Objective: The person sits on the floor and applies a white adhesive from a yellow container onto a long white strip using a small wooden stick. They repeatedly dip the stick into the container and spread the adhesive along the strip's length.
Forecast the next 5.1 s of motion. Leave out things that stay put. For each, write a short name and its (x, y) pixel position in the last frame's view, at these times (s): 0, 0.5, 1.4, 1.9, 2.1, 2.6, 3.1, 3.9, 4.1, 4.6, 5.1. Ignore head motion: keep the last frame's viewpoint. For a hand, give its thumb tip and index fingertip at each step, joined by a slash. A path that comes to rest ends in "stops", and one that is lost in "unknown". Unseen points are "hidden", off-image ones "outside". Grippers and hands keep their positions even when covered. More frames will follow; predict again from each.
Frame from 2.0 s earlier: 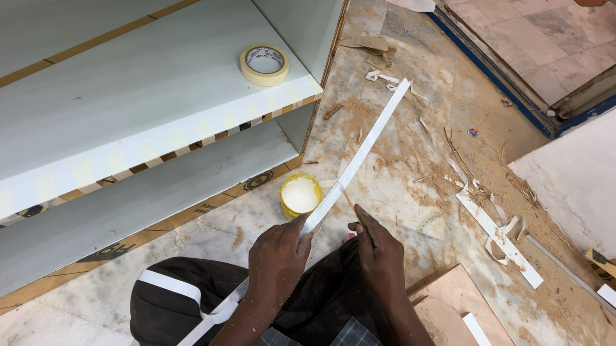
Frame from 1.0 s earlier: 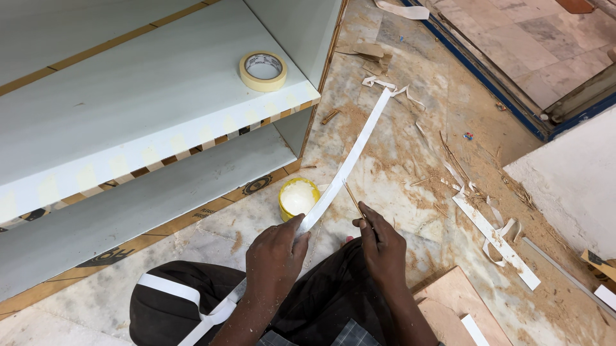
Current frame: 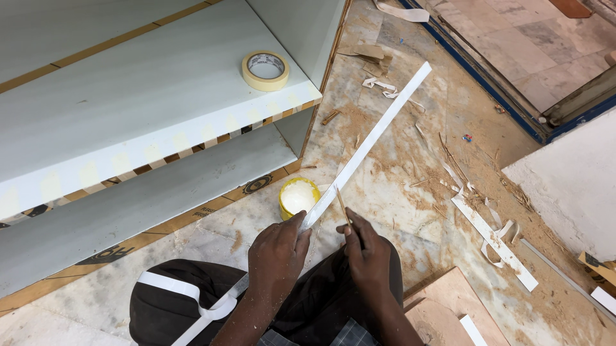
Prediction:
long white edge strip: (310, 220) (309, 219) (308, 214) (307, 213) (305, 210) (306, 211) (304, 207) (327, 217) (316, 220) (263, 205) (228, 192)
small wooden stick: (345, 212) (347, 204) (341, 220) (330, 219) (327, 237) (319, 231) (339, 218) (366, 199) (355, 198) (285, 181) (245, 171)
left hand: (308, 233)/(300, 213) (308, 232)/(298, 213) (306, 230)/(290, 196) (307, 226)/(286, 190) (304, 225)/(283, 189) (306, 225)/(284, 188) (304, 220)/(281, 184) (327, 236)/(306, 199) (310, 248)/(288, 210) (262, 297)/(211, 243) (212, 321)/(201, 310)
right hand: (347, 230)/(349, 211) (351, 222)/(352, 203) (345, 239)/(344, 222) (333, 235)/(333, 218) (334, 252)/(332, 235) (326, 245)/(324, 226) (345, 245)/(342, 233) (369, 197)/(359, 187) (353, 195)/(344, 186) (279, 198)/(269, 191) (241, 162)/(231, 158)

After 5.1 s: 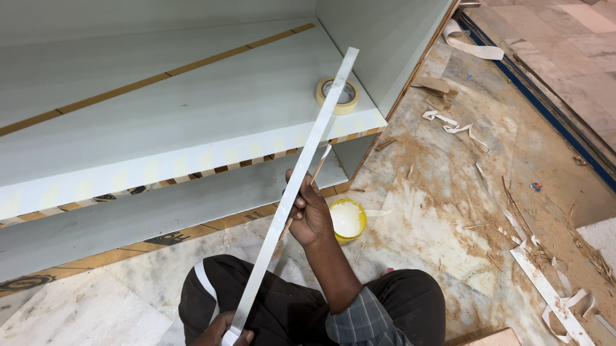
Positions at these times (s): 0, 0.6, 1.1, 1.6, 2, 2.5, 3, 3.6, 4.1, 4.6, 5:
long white edge strip: (286, 205) (278, 223) (283, 225) (278, 233) (270, 234) (277, 232) (282, 224) (289, 216) (288, 213) (282, 218) (281, 220)
small wooden stick: (308, 188) (298, 223) (289, 237) (279, 265) (277, 261) (285, 249) (367, 223) (364, 216) (376, 209) (321, 213) (313, 218)
left hand: (250, 327)/(242, 313) (256, 311)/(247, 291) (251, 325)/(239, 295) outside/(196, 333) outside/(207, 301) (248, 315)/(238, 295) (248, 327)/(237, 304) (246, 326)/(242, 303) (252, 318)/(239, 298) (253, 313)/(241, 289) (254, 313)/(241, 293)
right hand: (307, 179)/(297, 174) (300, 216)/(284, 215) (290, 236)/(278, 236) (287, 231)/(277, 230) (285, 225)/(275, 227) (289, 234)/(270, 235) (374, 229)/(371, 223) (353, 217)/(354, 218) (379, 211)/(378, 211) (326, 221)/(326, 215) (318, 228)/(320, 222)

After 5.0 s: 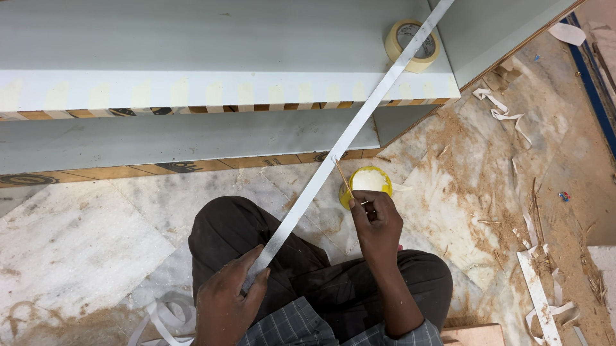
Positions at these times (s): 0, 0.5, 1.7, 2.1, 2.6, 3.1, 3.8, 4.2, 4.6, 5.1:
small wooden stick: (349, 190) (356, 194) (343, 212) (338, 203) (340, 200) (347, 204) (350, 205) (326, 212) (355, 188) (354, 189)
right hand: (353, 202)/(356, 196) (362, 206)/(365, 199) (349, 226)/(353, 219) (342, 215)/(345, 209) (344, 213)/(347, 207) (350, 218)/(356, 211) (353, 219)/(357, 211) (333, 228)/(335, 219) (354, 196)/(358, 190) (353, 198)/(357, 193)

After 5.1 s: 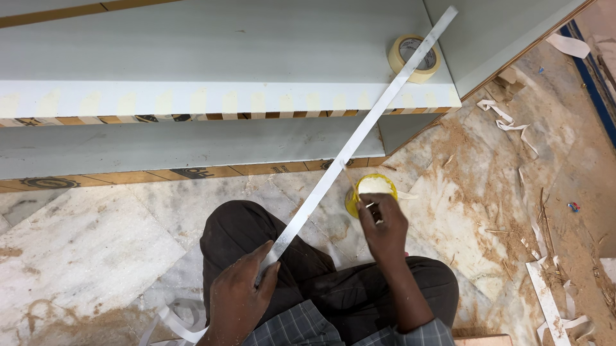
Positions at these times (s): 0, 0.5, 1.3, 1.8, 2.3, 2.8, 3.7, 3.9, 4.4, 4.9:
long white edge strip: (324, 184) (325, 185) (326, 182) (331, 182) (342, 177) (348, 185) (341, 195) (338, 196) stops
small wooden stick: (359, 195) (363, 193) (391, 200) (391, 206) (402, 214) (408, 222) (340, 252) (335, 263) (352, 251) (357, 227)
left hand: (276, 266)/(268, 244) (278, 265)/(269, 243) (277, 269)/(268, 244) (274, 273)/(272, 258) (276, 282)/(286, 271) (278, 290)/(294, 269) (285, 286)/(301, 266) (285, 286)/(301, 264) (283, 283)/(298, 262) (282, 282)/(298, 260)
right hand: (359, 204)/(362, 199) (363, 202)/(367, 196) (383, 197)/(383, 198) (386, 203)/(386, 204) (402, 216)/(399, 215) (409, 217)/(399, 214) (342, 267)/(340, 260) (338, 279)/(338, 272) (355, 265)/(350, 260) (357, 237)/(357, 228)

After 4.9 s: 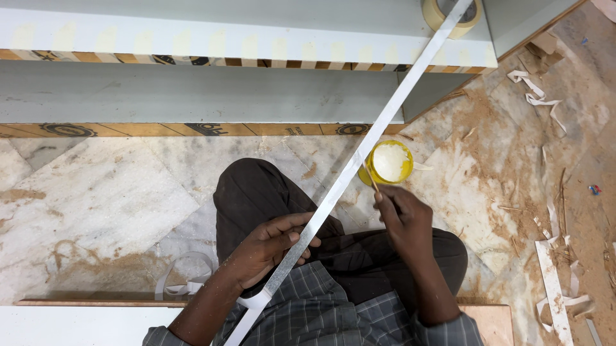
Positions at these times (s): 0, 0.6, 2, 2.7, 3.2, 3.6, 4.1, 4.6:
long white edge strip: (358, 158) (357, 157) (362, 150) (354, 159) (348, 167) stops
small wooden stick: (375, 187) (380, 182) (363, 186) (358, 205) (348, 240) (348, 217) (342, 236) (341, 240)
right hand: (375, 197)/(375, 189) (382, 192)/(384, 185) (365, 198)/(364, 192) (361, 215)/(360, 210) (353, 250)/(354, 242) (351, 230)/(350, 223) (344, 249)/(346, 242) (344, 250)/(345, 243)

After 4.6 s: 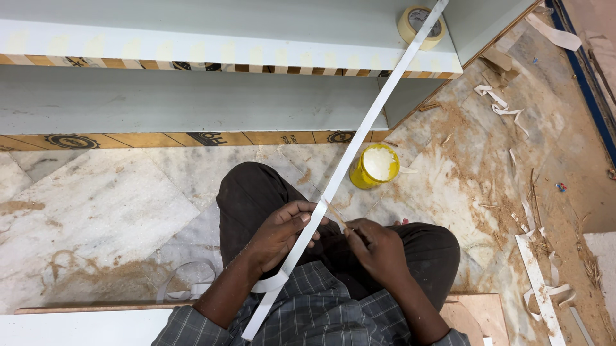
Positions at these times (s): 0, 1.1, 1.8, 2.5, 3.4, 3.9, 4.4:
long white edge strip: (346, 161) (349, 161) (346, 164) (349, 148) (373, 129) (383, 115) (384, 113)
small wooden stick: (345, 225) (351, 200) (366, 231) (340, 206) (359, 193) (364, 191) (369, 188)
left hand: (309, 215)/(319, 209) (310, 215)/(320, 208) (309, 215)/(318, 214) (304, 206)/(309, 209) (308, 208)/(317, 221) (381, 42)/(392, 29) (395, 28)/(407, 14)
right hand: (348, 234)/(349, 228) (358, 211)/(359, 203) (359, 229)/(358, 229) (326, 201)/(333, 198) (356, 182)/(356, 181) (360, 184)/(360, 182) (364, 182)/(366, 184)

